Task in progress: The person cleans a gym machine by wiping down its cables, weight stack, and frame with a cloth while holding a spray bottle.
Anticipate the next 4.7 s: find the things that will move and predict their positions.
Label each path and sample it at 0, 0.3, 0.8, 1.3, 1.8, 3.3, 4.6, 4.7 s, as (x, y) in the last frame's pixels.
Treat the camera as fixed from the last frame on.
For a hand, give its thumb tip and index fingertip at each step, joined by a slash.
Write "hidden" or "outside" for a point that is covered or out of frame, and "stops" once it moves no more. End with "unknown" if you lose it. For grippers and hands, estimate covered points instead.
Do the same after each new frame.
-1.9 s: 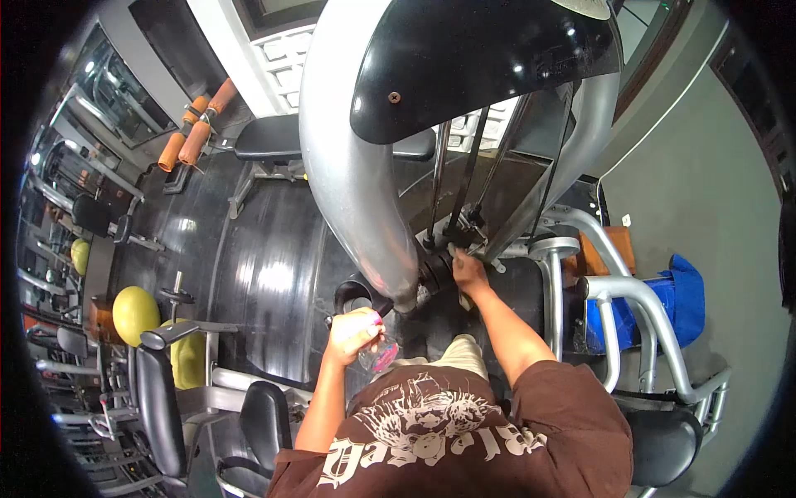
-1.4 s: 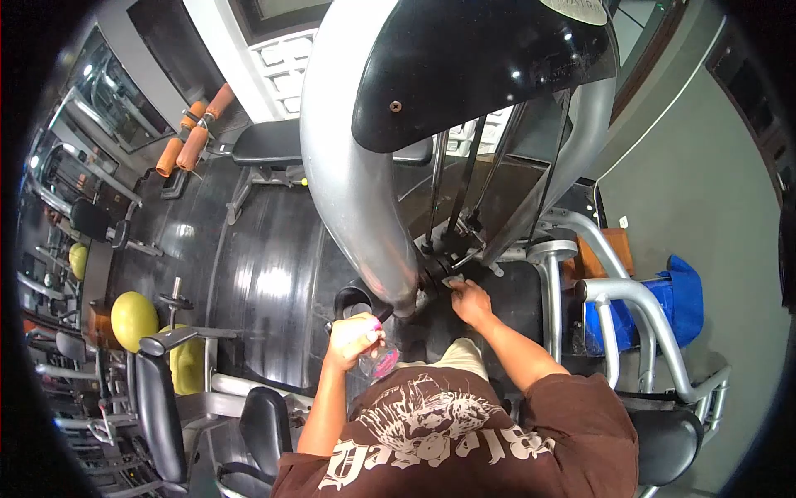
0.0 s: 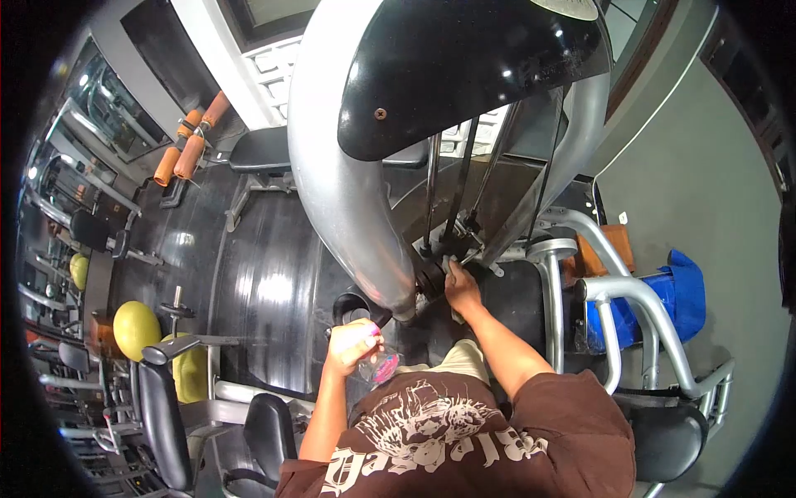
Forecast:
beige cleaning cloth: (449, 266) (443, 282) (441, 278) (448, 274) (455, 269) (441, 268) (429, 284) (427, 295)
right hand: (449, 274)/(450, 257) (442, 294)/(442, 278) (440, 290)/(439, 274) (448, 287)/(446, 269) (454, 271)/(458, 256) (438, 278)/(438, 264) (430, 297)/(426, 277) (428, 303)/(418, 287)

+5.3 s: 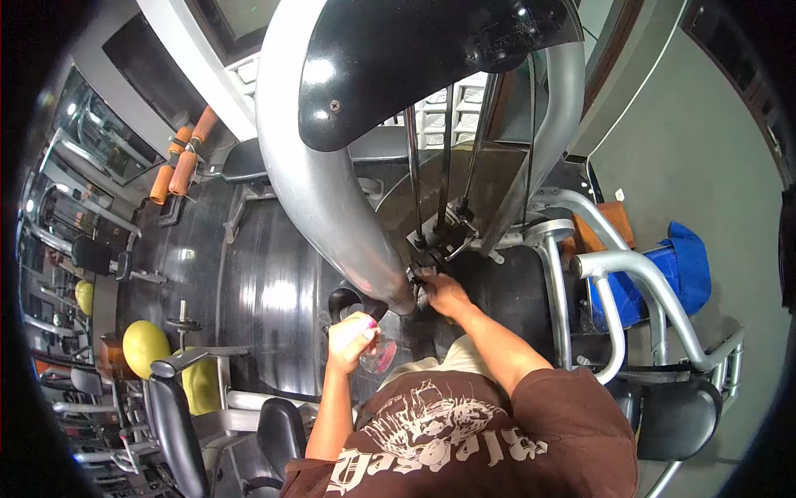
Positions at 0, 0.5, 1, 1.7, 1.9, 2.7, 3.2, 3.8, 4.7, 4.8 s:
clear spray bottle with pink nozzle: (374, 347) (375, 349) (380, 350) (427, 346) (432, 337) (492, 259) (563, 161) (537, 152) (526, 166) (529, 167)
beige cleaning cloth: (425, 276) (420, 290) (427, 298) (473, 297) (487, 293) (510, 275) (550, 260) (614, 223) (587, 55) (588, 63)
left hand: (371, 330)/(376, 333) (372, 333)/(376, 330) (374, 334)/(380, 333) (418, 323)/(428, 326) (432, 320)/(433, 322) (510, 236)/(505, 223) (580, 129)/(572, 128) (558, 129)/(550, 116) (550, 159)/(544, 156) (553, 166)/(551, 162)
right hand: (432, 289)/(423, 273) (420, 297)/(412, 282) (425, 307)/(417, 297) (461, 270)/(455, 256) (479, 267)/(472, 253) (514, 251)/(511, 235) (557, 244)/(557, 227) (617, 208)/(614, 190) (585, 60)/(587, 53) (584, 69)/(586, 62)

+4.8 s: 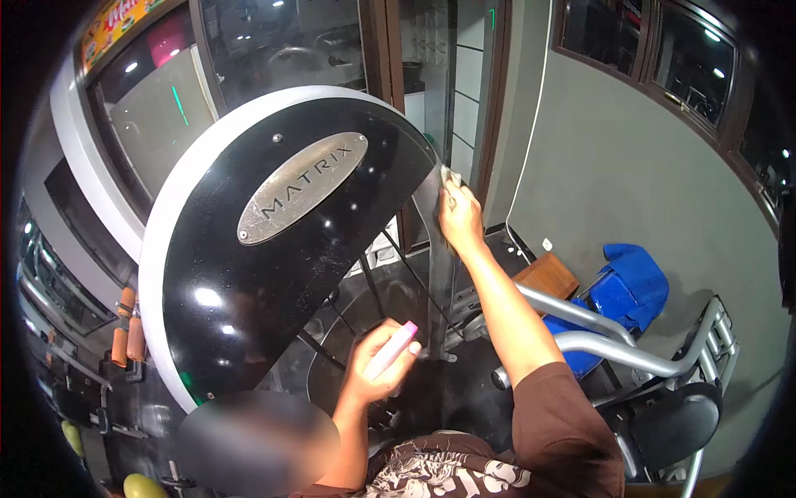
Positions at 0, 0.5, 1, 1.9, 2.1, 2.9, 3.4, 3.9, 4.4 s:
beige cleaning cloth: (448, 182) (446, 197) (441, 200) (431, 195) (431, 208) (425, 202) (421, 204) (422, 210) (423, 221)
right hand: (444, 192)/(446, 180) (444, 212)/(441, 189) (445, 216)/(435, 200) (429, 202)/(420, 190) (436, 223)/(421, 208) (420, 212)/(407, 198) (421, 213)/(413, 203) (423, 219)/(412, 206) (425, 233)/(417, 221)

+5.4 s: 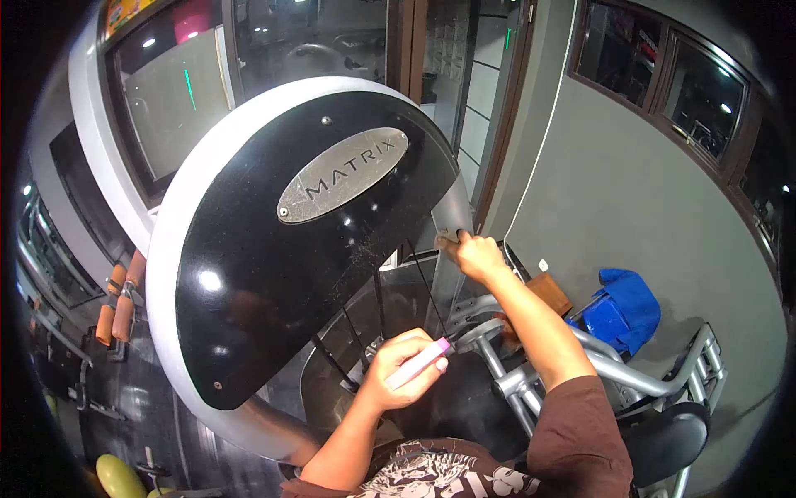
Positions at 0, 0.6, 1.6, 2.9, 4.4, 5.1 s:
beige cleaning cloth: (449, 240) (454, 225) (444, 242) (464, 188) (450, 238) (466, 190)
right hand: (456, 249)/(438, 237) (462, 231)/(449, 212) (447, 249)/(436, 236) (461, 205)/(456, 184) (452, 248)/(443, 235) (462, 206)/(457, 189)

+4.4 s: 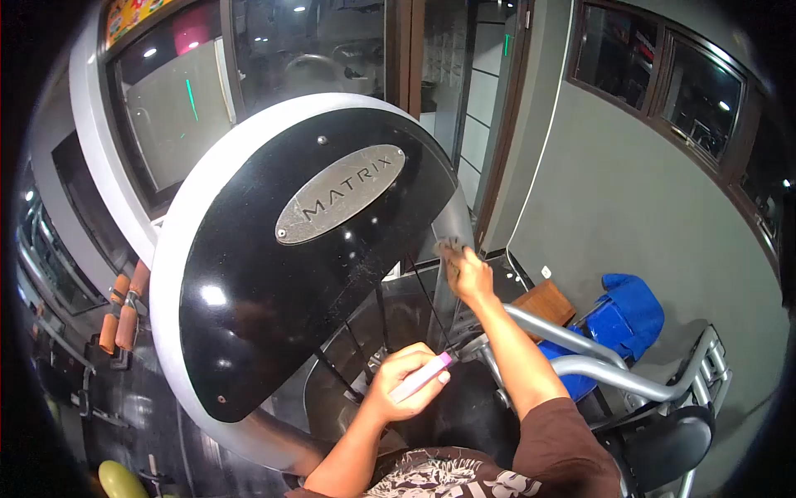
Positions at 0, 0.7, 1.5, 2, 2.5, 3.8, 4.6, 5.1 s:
beige cleaning cloth: (450, 250) (465, 202) (462, 222) (460, 213) (460, 211) (457, 221) stops
right hand: (453, 261)/(443, 247) (461, 218)/(456, 202) (455, 236)/(451, 216) (455, 230)/(451, 207) (452, 228)/(449, 201) (451, 239)/(446, 214) (454, 232)/(448, 209) (453, 234)/(446, 216)

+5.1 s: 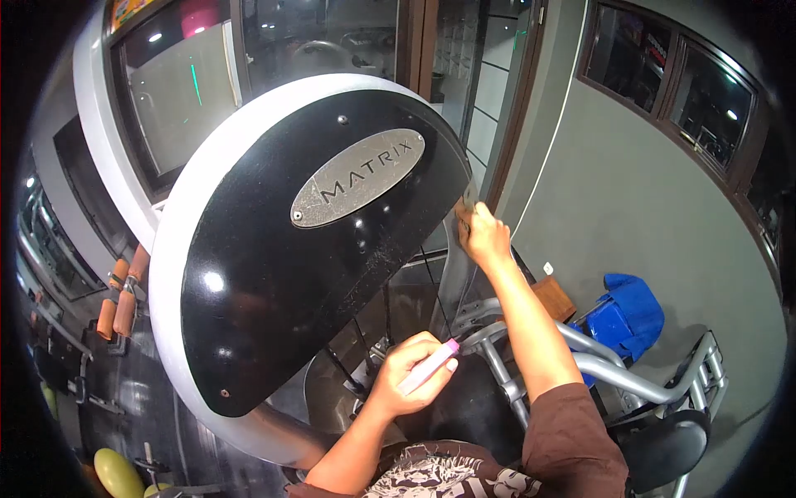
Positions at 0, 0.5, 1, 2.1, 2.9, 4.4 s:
beige cleaning cloth: (466, 209) (460, 216) (463, 206) (465, 205) (460, 234) (466, 200)
right hand: (463, 224)/(457, 207) (458, 226)/(450, 212) (460, 217)/(456, 207) (462, 218)/(452, 200) (464, 251)/(451, 232) (465, 219)/(456, 202)

